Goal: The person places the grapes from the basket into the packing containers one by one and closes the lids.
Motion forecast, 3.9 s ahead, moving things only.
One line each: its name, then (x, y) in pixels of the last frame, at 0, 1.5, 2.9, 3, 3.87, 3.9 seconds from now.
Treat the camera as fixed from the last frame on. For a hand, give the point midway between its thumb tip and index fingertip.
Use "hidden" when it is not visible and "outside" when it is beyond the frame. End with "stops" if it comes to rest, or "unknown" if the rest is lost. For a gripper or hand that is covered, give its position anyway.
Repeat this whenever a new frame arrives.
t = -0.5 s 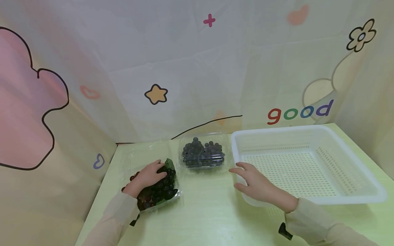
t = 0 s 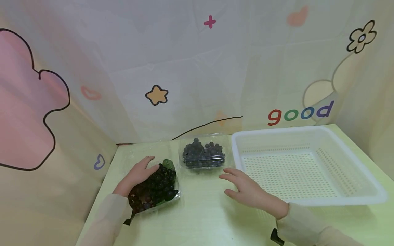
left hand: (161, 158) (130, 167) (122, 169) (122, 168) (120, 171) (120, 171)
right hand: (223, 180) (188, 193) (182, 195) (182, 195) unknown

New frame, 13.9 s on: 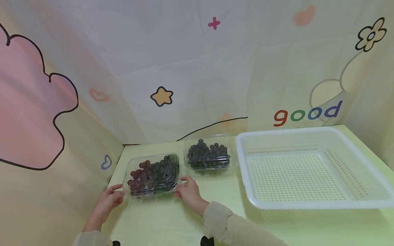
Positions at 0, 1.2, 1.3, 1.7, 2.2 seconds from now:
left hand: (130, 184) (154, 159) (155, 156) (163, 145) (171, 137)
right hand: (182, 178) (192, 173) (195, 172) (205, 164) (217, 145)

